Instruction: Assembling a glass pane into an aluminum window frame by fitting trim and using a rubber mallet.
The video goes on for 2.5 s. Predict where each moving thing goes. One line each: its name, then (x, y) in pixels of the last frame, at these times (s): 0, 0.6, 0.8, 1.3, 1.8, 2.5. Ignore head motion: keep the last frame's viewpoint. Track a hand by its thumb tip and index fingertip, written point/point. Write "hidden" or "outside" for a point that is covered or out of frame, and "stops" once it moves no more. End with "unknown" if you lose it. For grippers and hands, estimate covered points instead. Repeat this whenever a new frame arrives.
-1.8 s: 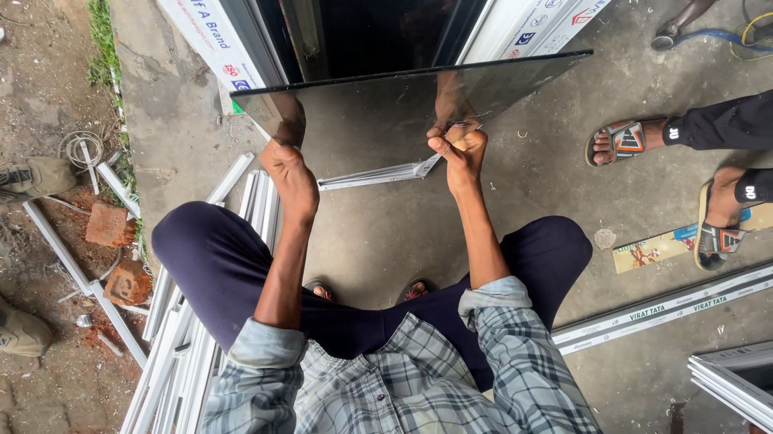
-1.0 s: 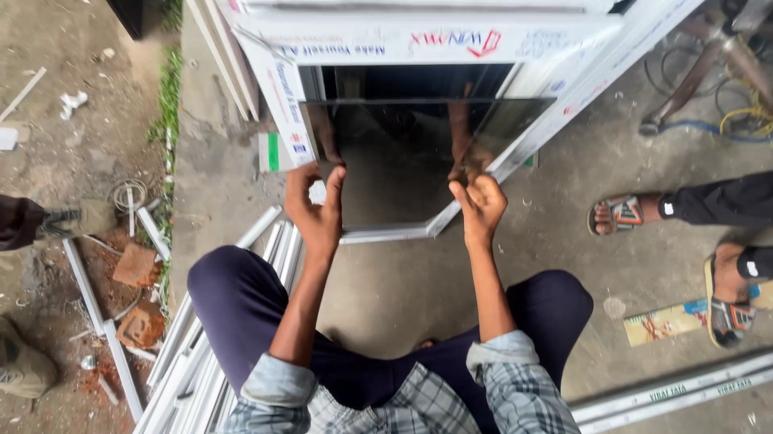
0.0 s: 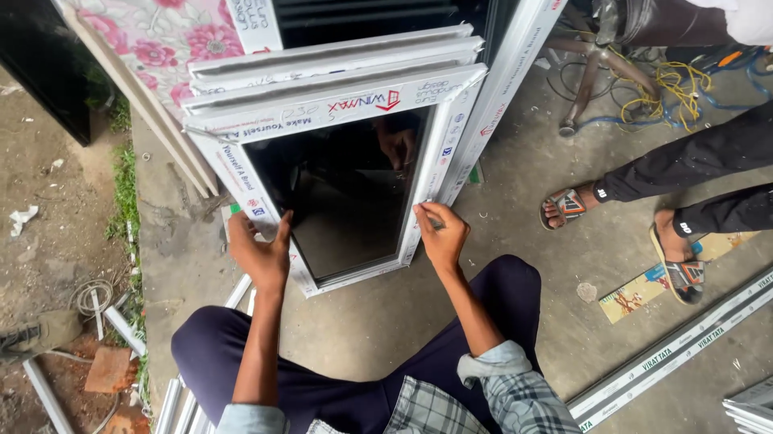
dark tinted glass pane: (344, 193) (344, 194) (344, 192) (357, 189) (354, 187) (379, 183)
white window frame with printed film: (344, 187) (342, 190) (342, 191) (353, 186) (348, 185) (367, 194)
left hand: (289, 212)/(260, 216) (292, 215)/(255, 215) (294, 218)/(271, 211) (300, 216)/(277, 214) (297, 230)/(270, 229) outside
right hand: (417, 206)/(426, 202) (405, 179)/(435, 158) (406, 182)/(423, 168) (413, 186)/(429, 174) (411, 181)/(430, 163) (424, 173)/(454, 154)

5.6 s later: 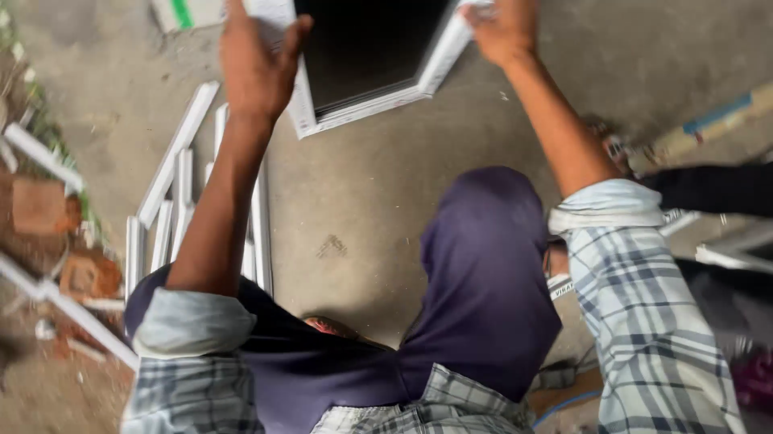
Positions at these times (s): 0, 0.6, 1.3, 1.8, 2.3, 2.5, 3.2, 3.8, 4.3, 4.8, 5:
dark tinted glass pane: (368, 30) outside (350, 4) (457, 118) (379, 108) (398, 130) (410, 173) (424, 158) (413, 154) (401, 158) (402, 157)
white window frame with printed film: (368, 36) outside (341, 7) (441, 118) (378, 114) (398, 130) (410, 173) (424, 158) (413, 154) (401, 158) (402, 157)
left hand: (303, 47)/(242, 2) (285, 28)/outside outside (411, 108)/(359, 105) (394, 180)/(368, 177) (382, 204)/(371, 203) (387, 223)/(396, 226) (413, 210)/(425, 222) (421, 214)/(433, 235) (401, 232)/(377, 215) (380, 236)/(362, 220)
right hand: (460, 27)/(477, 22) (483, 212)/(483, 188) (481, 221)/(478, 196) (425, 244)/(411, 237) (531, 192)/(511, 198) (575, 174)/(569, 183) (520, 137)/(534, 146) (530, 117)/(548, 122) (509, 126)/(521, 114) (428, 218)/(425, 188) (426, 218)/(423, 190)

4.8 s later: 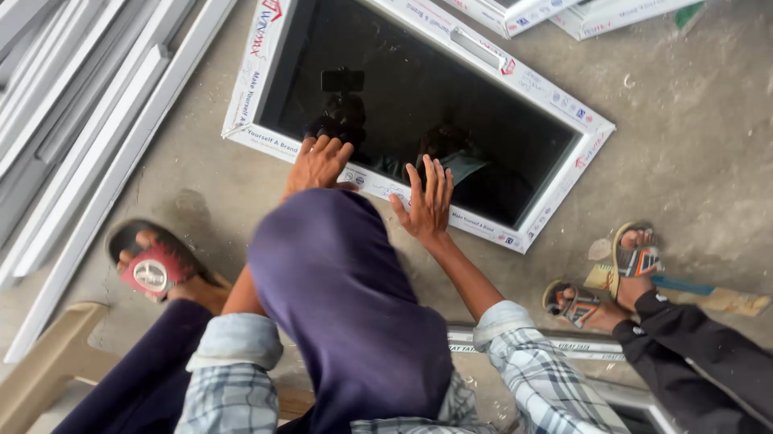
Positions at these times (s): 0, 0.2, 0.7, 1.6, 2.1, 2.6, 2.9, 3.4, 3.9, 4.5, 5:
dark tinted glass pane: (413, 111) (416, 109) (427, 115) (440, 135) stops
white window frame with printed film: (413, 111) (416, 109) (427, 115) (440, 135) stops
short white trim strip: outside outside outside outside outside outside outside (183, 81) (193, 129) (257, 128) (297, 145)
left hand: (353, 190)/(343, 153) (329, 177)/(323, 146) (328, 179)/(323, 151) (339, 160)/(339, 154) (416, 257)/(429, 241) outside outside (198, 168)/(197, 157) (243, 206)/(245, 178) (229, 202)/(247, 177) (93, 110)/(63, 82)
right hand: (391, 196)/(412, 164) (389, 195)/(408, 164) (389, 199)/(409, 167) (410, 234)/(431, 202) (415, 252)/(426, 229) (412, 294)/(424, 277) (413, 296)/(425, 284) (390, 300)/(399, 290) (394, 297)/(400, 287) (380, 278)/(384, 270) (504, 265)/(515, 257)

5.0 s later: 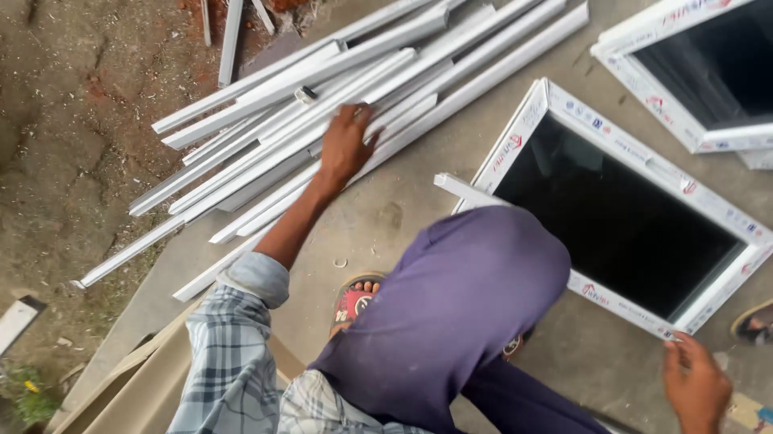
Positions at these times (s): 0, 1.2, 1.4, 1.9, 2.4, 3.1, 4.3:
short white trim strip: (471, 193) (400, 229) (413, 229) (414, 235) (414, 234) (387, 237) (387, 237)
short white trim strip: hidden (284, 48) (275, 26) (293, 15) (294, 15) (412, 174) (393, 215)
left hand: (383, 133)/(372, 111) (298, 74)/(281, 47) (299, 68)/(285, 54) (287, 40)/(270, 19) (301, 33)/(288, 23) (382, 171)/(391, 155) (351, 151)/(327, 123)
right hand: (667, 344)/(676, 340) (414, 254)/(395, 234) (422, 256)/(405, 236) (423, 262)/(407, 233) (419, 262)/(407, 237) (419, 226)/(428, 202) (402, 244)/(407, 225)

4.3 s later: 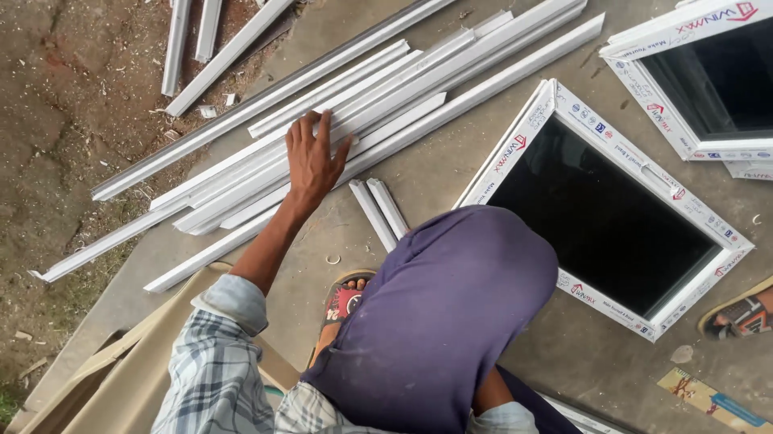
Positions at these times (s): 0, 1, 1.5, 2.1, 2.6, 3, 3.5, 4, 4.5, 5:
dark tinted glass pane: (604, 215) (604, 215) (604, 215) (604, 215) (604, 215) (604, 215) (604, 215) (604, 215) (604, 215) (621, 262)
white window frame with printed film: (604, 215) (604, 215) (604, 215) (604, 215) (604, 215) (604, 215) (604, 215) (604, 215) (604, 215) (623, 263)
short white trim strip: (389, 210) (397, 221) (400, 220) (415, 263) stops
short white trim strip: hidden (252, 177) (252, 177) (259, 183) (318, 152) (542, 209) (562, 209) (558, 180) (562, 223) (566, 230)
medium white trim strip: (287, 133) (274, 115) (277, 116) (277, 116) (277, 116) (277, 116) (277, 116) (277, 116) (277, 116) hidden
short white trim strip: (329, 88) (334, 65) (323, 79) (323, 79) (323, 79) (323, 79) (323, 79) (323, 79) (323, 79) hidden
left hand: (349, 141)/(325, 110) (303, 107)/(284, 94) (246, 179)/(223, 170) (256, 210)/(238, 201) (325, 216)/(313, 207) (450, 227)/(452, 210) (415, 184)/(417, 172) (469, 173)/(482, 150) (476, 243)/(482, 220) (505, 197)/(552, 167)
right hand: (398, 240)/(403, 220) (408, 251)/(410, 230) (408, 251)/(408, 231) (411, 246)/(411, 227) (401, 232)/(408, 209) (530, 211)/(518, 199) (555, 211)/(531, 200) (516, 187)/(533, 187) (515, 242)/(529, 233) (515, 242)/(539, 233)

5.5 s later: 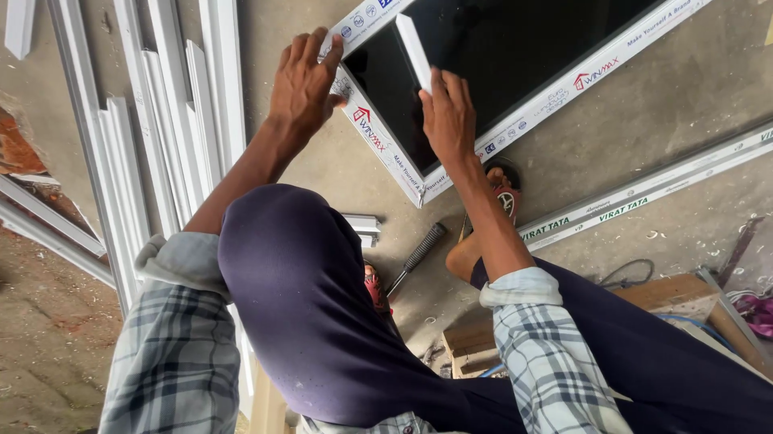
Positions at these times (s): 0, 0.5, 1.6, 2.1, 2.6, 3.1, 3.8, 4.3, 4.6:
dark tinted glass pane: (495, 42) (502, 52) (502, 52) (520, 44) (544, 26) (493, 40) (471, 60) (454, 80) (454, 80)
white window frame with printed film: (495, 42) (505, 53) (505, 53) (523, 48) (550, 24) (496, 39) (470, 65) (453, 84) (453, 84)
short white trim strip: (418, 58) (394, 95) (389, 118) (391, 111) (393, 123) (388, 118) stops
left hand: (342, 107)/(339, 38) (363, 158)/(408, 79) (378, 151)/(382, 96) (404, 168)/(414, 126) (399, 171)/(410, 126) (402, 145)/(405, 120) (388, 164)/(405, 125) (379, 160)/(403, 130) (396, 171)/(417, 137)
right hand: (422, 93)/(434, 71) (398, 118)/(408, 88) (403, 178)/(428, 147) (405, 183)/(435, 147) (536, 83)/(577, 52) (533, 63)/(574, 34) (403, 182)/(430, 147) (413, 188)/(430, 157) (418, 264)/(412, 259)

